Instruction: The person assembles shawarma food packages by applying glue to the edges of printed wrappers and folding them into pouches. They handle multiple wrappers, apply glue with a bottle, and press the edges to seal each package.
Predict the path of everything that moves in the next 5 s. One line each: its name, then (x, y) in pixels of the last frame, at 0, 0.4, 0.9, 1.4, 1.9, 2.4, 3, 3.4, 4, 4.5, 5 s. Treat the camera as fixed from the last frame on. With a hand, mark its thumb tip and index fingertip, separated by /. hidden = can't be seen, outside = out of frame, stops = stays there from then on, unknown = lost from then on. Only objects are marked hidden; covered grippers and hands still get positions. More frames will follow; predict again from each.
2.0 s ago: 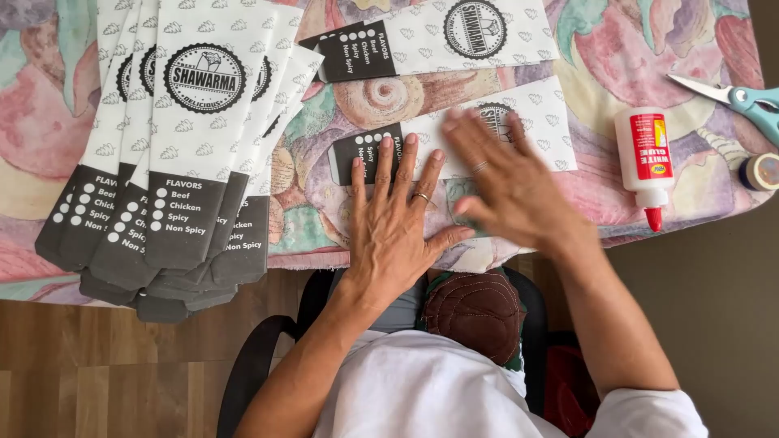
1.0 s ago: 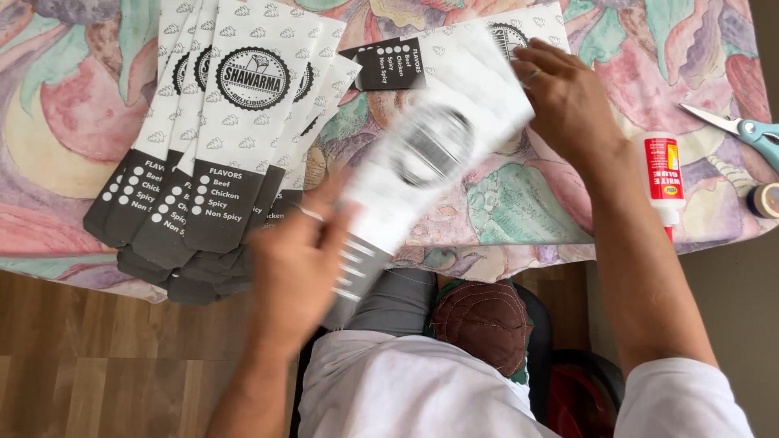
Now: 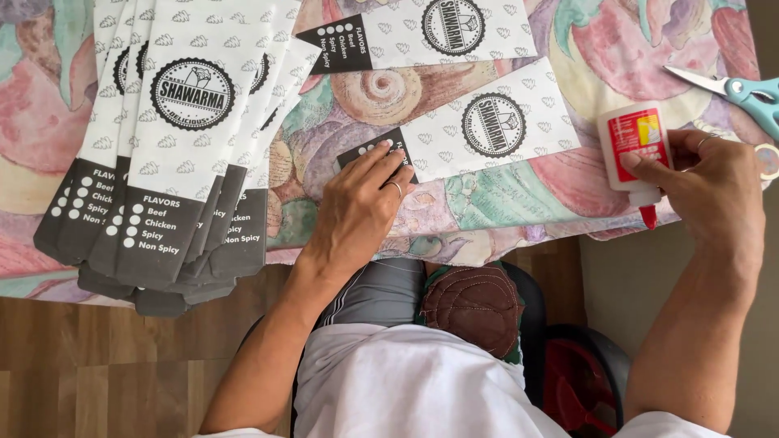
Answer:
white glue bottle with red cap: (635, 156) (640, 148) (634, 140) (592, 141) (651, 135) (436, 164) (635, 134) (632, 142) stops
left hand: (408, 188)/(411, 170) (395, 150)/(393, 151) (388, 143)/(384, 145) (388, 140)/(383, 145) (385, 137)/(381, 145) (380, 134)/(385, 149) (415, 163)/(407, 149) (430, 175)/(419, 145) (404, 178)/(388, 139) (404, 180)/(388, 140) (474, 142)/(469, 99)
right hand: (627, 163)/(650, 144) (618, 164)/(669, 130) (615, 144)/(666, 124) (572, 150)/(606, 140) (629, 135)/(692, 125) (432, 175)/(461, 148) (645, 109)/(677, 89) (470, 202)/(464, 155) (444, 182)/(449, 131) (498, 117)/(522, 54) (496, 112)/(521, 50)

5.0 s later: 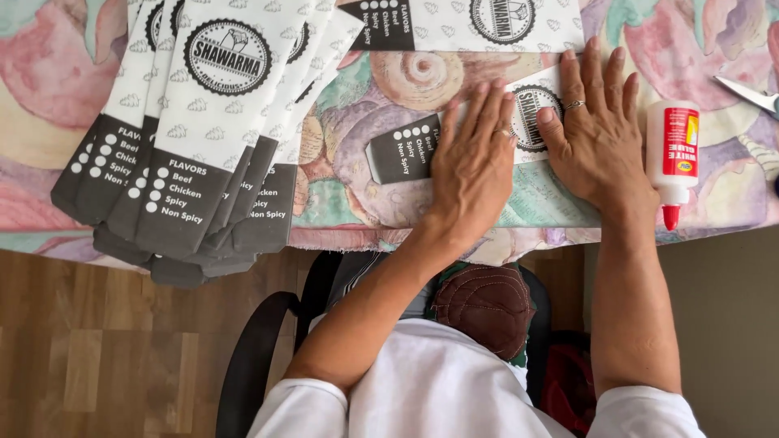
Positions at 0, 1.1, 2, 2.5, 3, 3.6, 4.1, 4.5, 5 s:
white glue bottle with red cap: (673, 153) (673, 153) (673, 153) (676, 159) (735, 155) (747, 170) (620, 152) (684, 148) (714, 145)
printed shawarma wrapper: (493, 129) (474, 159) (250, 82) (278, 102) stops
printed shawarma wrapper: (463, 21) (463, 21) (490, 144) (492, 142) (496, 136) stops
left hand: (508, 140)/(509, 94) (411, 195)/(426, 148) (217, 132)/(146, 84) (438, 194)/(446, 169) (440, 156)/(436, 159) (428, 159)/(442, 166) (437, 141)/(432, 146) (431, 132)/(423, 137) (431, 130)/(421, 135)
right hand: (539, 110)/(570, 48) (558, 46)/(571, 20) (549, 176)/(535, 157) (666, 158)/(681, 148) (720, 166)/outside (757, 172)/outside (609, 156)/(656, 180) (676, 144)/(723, 152) (709, 136)/(749, 154)

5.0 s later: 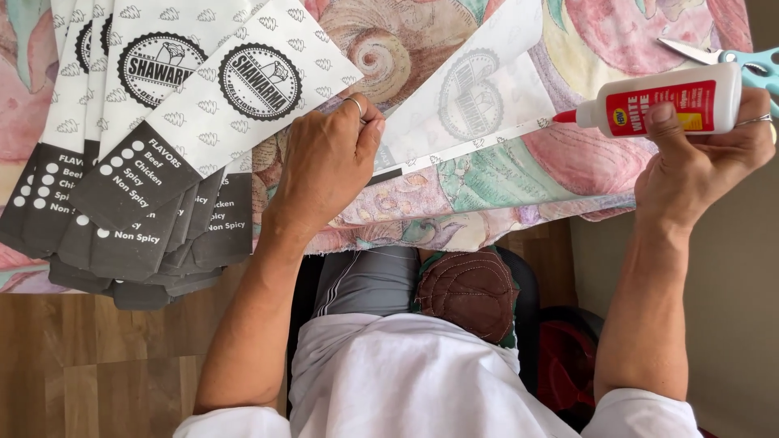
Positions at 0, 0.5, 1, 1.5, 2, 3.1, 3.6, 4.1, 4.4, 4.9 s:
white glue bottle with red cap: (657, 106) (483, 142) (507, 111) (647, 109) (635, 121) stops
left hand: (381, 122)/(373, 129) (373, 118)/(371, 130) (377, 119)/(374, 128) (399, 145)/(393, 144) (415, 163)/(406, 135) (405, 167)/(380, 125) (402, 170)/(370, 125) (445, 141)/(431, 97) (364, 171)/(332, 128) (422, 148)/(399, 99)
right hand: (654, 98)/(694, 111) (478, 154)/(514, 145) (526, 105)/(555, 124) (665, 79)/(728, 48) (456, 190)/(446, 138) (425, 193)/(393, 136) (493, 86)/(490, 33) (490, 92)/(490, 36) (482, 101)/(489, 36) (478, 108)/(488, 35)

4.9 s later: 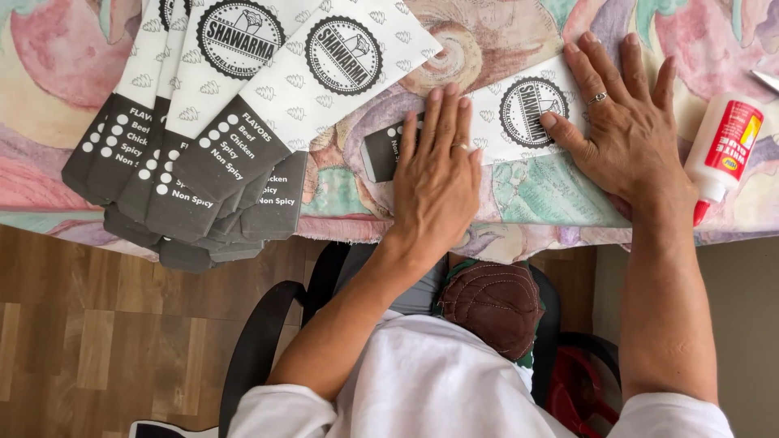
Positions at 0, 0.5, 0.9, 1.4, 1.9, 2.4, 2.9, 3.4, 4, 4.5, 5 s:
stack of shawarma wrappers: (189, 122) (189, 122) (189, 122) (189, 122) (205, 104) (212, 103) (203, 102) (216, 108) (237, 122) (240, 123) outside
printed shawarma wrapper: (497, 122) (501, 119) (489, 125) (469, 168) (449, 64) (246, 95) (235, 83) (259, 85) (276, 89) (260, 89) outside
left hand: (479, 151)/(465, 98) (431, 174)/(398, 118) (460, 198)/(404, 120) (54, 67)/(40, 46) (130, 47)/(124, 67) (232, 101)/(160, 111) (203, 90)/(195, 49) (243, 97)/(194, 78) (243, 89)/(227, 82) (254, 120)/(226, 80) outside
right hand: (547, 118)/(569, 45) (443, 213)/(442, 95) (534, 134)/(597, 22) (450, 220)/(422, 187) (434, 64)/(408, 88) (284, 135)/(298, 42) (236, 123)/(270, 11) (237, 142)/(288, 36) (251, 134)/(290, 59) (234, 142)/(275, 64) (474, 87)/(493, 36)

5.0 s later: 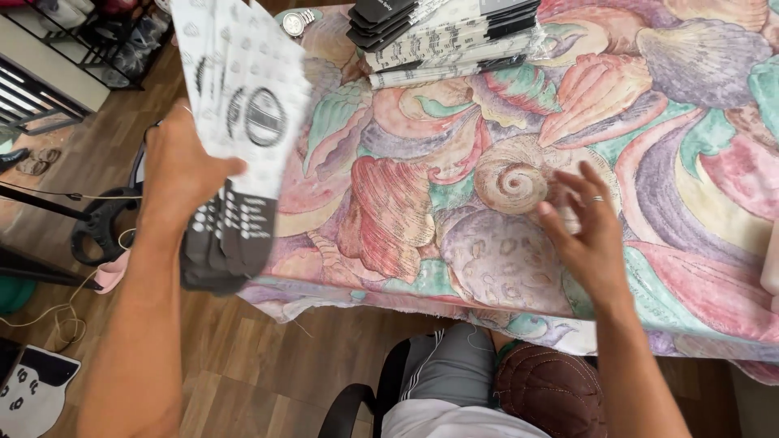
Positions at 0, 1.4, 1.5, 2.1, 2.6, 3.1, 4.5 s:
stack of shawarma wrappers: (237, 152) (275, 185) stops
printed shawarma wrapper: hidden (421, 176) (434, 176) (398, 182) stops
printed shawarma wrapper: (260, 146) (458, 188) (474, 191) (527, 196) (527, 194) (527, 199) (533, 204)
left hand: (237, 169)/(210, 126) (463, 194)/(431, 168) (471, 191)/(443, 168) (406, 215)/(396, 184) (513, 291)/(508, 276) (522, 305)/(520, 286) (506, 291)/(525, 266)
right hand: (539, 206)/(552, 174) (510, 245)/(507, 221) (457, 264)/(458, 236) (531, 263)/(518, 233) (538, 303)/(539, 285) (529, 306)/(535, 292) (552, 292)/(544, 286)

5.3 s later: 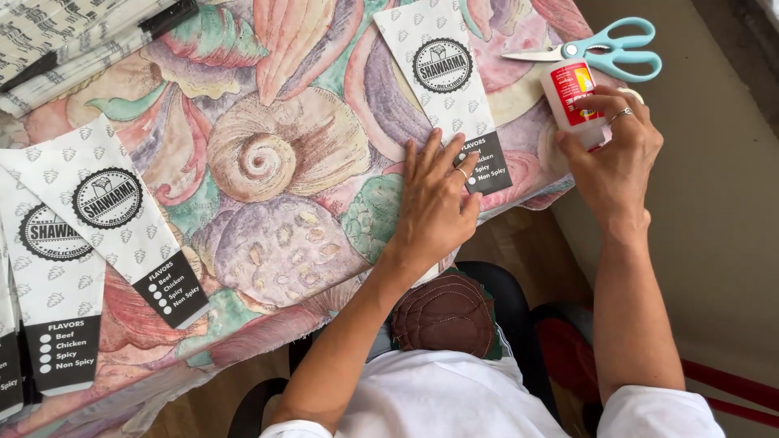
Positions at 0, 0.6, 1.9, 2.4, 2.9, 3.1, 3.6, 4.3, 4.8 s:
printed shawarma wrapper: (127, 227) (129, 230) (345, 143) (348, 143) (351, 141) (363, 138) (422, 111) (429, 108) (439, 105)
printed shawarma wrapper: (450, 95) (455, 98) (461, 89) (461, 89) (461, 89) (461, 89) (487, 82) (485, 87) (494, 84)
left hand: (474, 195)/(473, 154) (215, 294)/(193, 238) (394, 254)/(387, 242) (386, 238)/(381, 240) (373, 240)/(382, 238) (379, 241)/(382, 211) (458, 209)/(455, 172) (460, 207)/(467, 172) (460, 205)/(476, 176)
right hand: (566, 135)/(579, 104) (476, 183)/(472, 164) (389, 246)/(392, 239) (389, 234)/(397, 236) (401, 229)/(401, 228) (421, 220)/(403, 216) (522, 172)/(511, 158) (532, 172)/(516, 160) (536, 174)/(518, 159)

